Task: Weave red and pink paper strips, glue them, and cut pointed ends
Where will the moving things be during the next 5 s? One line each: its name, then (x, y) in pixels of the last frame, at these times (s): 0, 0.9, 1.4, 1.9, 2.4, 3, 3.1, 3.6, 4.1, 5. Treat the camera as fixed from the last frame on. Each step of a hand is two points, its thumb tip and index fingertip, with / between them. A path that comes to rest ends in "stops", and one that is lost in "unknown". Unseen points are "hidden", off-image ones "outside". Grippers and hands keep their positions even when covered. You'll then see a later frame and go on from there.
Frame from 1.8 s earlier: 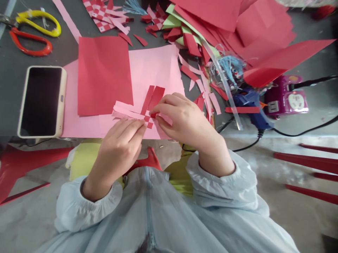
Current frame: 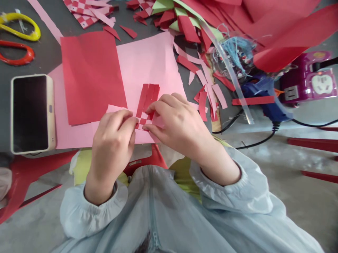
red and pink woven paper strips: (142, 115) (140, 115) (140, 116) (138, 115) (137, 114) (135, 110) (135, 109) (136, 109) stops
blue hot glue gun: (264, 96) (264, 96) (264, 96) (264, 96) (264, 96) (264, 96) (264, 96) (263, 84) outside hidden
left hand: (132, 126)/(140, 123) (130, 125)/(137, 118) (127, 126)/(136, 118) (134, 139)/(145, 130) (136, 138)/(146, 129) (142, 135)/(144, 134) (142, 135)/(144, 133) (145, 136)/(150, 134) (147, 135)/(148, 131) (148, 123)/(142, 127)
right hand: (145, 121)/(148, 118) (146, 122)/(148, 119) (150, 126)/(148, 124) (158, 120)/(148, 122) (159, 120)/(146, 119) (243, 99)/(227, 91) (266, 97)/(262, 84) (254, 99)/(258, 87) (311, 93)/(326, 62) outside/(335, 86)

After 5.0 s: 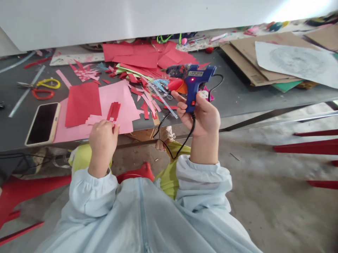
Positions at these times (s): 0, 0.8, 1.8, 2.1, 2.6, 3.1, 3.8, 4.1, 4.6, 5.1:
blue hot glue gun: (192, 79) (140, 93) (140, 96) (140, 97) (131, 105) (126, 107) (129, 107) (130, 107) stops
left hand: (116, 126)/(115, 130) (115, 127)/(114, 129) (119, 126)/(117, 119) (115, 126)/(115, 121) (112, 125)/(113, 126) (111, 127)/(115, 127) (111, 127)/(114, 127) (112, 127)/(114, 125) stops
right hand: (195, 89)/(181, 96) (148, 97)/(143, 105) (147, 94)/(140, 107) (147, 93)/(143, 109) (136, 102)/(140, 120) (131, 104)/(141, 122) (133, 106)/(141, 124) (133, 107)/(141, 124) (134, 107)/(141, 123) (137, 106)/(141, 122)

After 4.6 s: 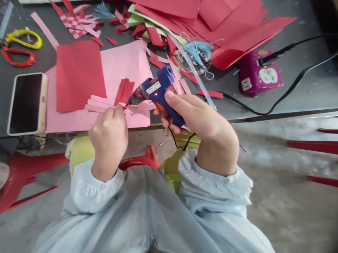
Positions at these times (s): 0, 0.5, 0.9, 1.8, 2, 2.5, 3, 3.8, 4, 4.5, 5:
blue hot glue gun: (156, 91) (159, 90) (184, 67) (192, 64) stops
left hand: (119, 116)/(120, 110) (119, 116)/(119, 108) (120, 115)/(117, 95) (122, 117)/(123, 110) (124, 117)/(125, 110) (124, 118)/(125, 109) (125, 117)/(125, 109) (121, 117)/(123, 111) (123, 116)/(124, 110) stops
right hand: (159, 89)/(164, 115) (163, 88)/(165, 115) (191, 67)/(177, 98) (201, 59)/(187, 99) (201, 62)/(186, 100) (199, 66)/(185, 101) (197, 67)/(179, 98) (197, 65)/(184, 99) (195, 64)/(186, 101) (197, 65)/(185, 103) (197, 68)/(183, 100)

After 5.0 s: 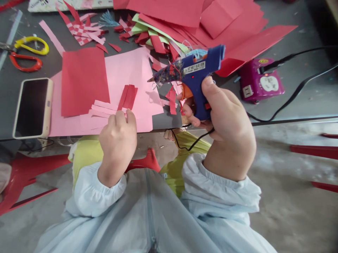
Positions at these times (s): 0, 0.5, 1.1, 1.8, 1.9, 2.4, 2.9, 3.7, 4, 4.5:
blue hot glue gun: (193, 74) (194, 74) (196, 73) (189, 74) (186, 74) (176, 74) (174, 74) stops
left hand: (125, 121)/(128, 112) (124, 121)/(127, 113) (126, 124)/(128, 122) (113, 133)/(125, 128) (114, 134)/(126, 129) (112, 134)/(126, 127) (109, 130)/(122, 120) (119, 126)/(126, 114) (119, 124)/(127, 111) (119, 123)/(124, 108)
right hand: (201, 77)/(186, 107) (201, 77)/(188, 111) (205, 71)/(190, 110) (197, 77)/(183, 109) (195, 76)/(179, 107) (183, 76)/(174, 109) (181, 79)/(170, 107) (179, 77)/(165, 101) (179, 77)/(168, 102) (180, 76)/(170, 104)

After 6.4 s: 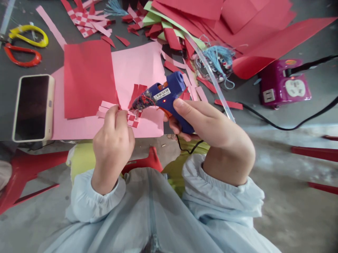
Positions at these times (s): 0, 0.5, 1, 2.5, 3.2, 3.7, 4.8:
blue hot glue gun: (164, 98) (164, 99) (177, 88) (218, 66) (216, 66) (216, 67) (213, 67)
right hand: (169, 99)/(176, 127) (169, 100)/(175, 128) (182, 90)/(175, 117) (236, 65)/(204, 102) (226, 71)/(203, 103) (224, 72)/(203, 105) (237, 67)/(198, 102)

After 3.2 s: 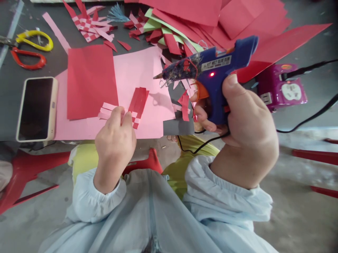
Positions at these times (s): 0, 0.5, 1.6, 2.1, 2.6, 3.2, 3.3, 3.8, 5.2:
blue hot glue gun: (213, 71) (213, 71) (210, 72) (209, 73) (205, 74) (206, 79) (205, 80) (200, 81) (189, 91)
left hand: (127, 126)/(132, 115) (127, 125)/(132, 115) (125, 127)/(131, 116) (126, 126)/(131, 118) (120, 127)/(128, 115) (88, 122)/(97, 110) (92, 120)/(99, 110) (106, 115)/(105, 112) (130, 127)/(136, 118)
right hand: (223, 76)/(201, 106) (221, 76)/(201, 108) (233, 72)/(196, 105) (224, 76)/(196, 107) (212, 78)/(192, 108) (213, 81)/(198, 116) (212, 82)/(197, 115) (208, 81)/(188, 112) (198, 91)/(186, 120)

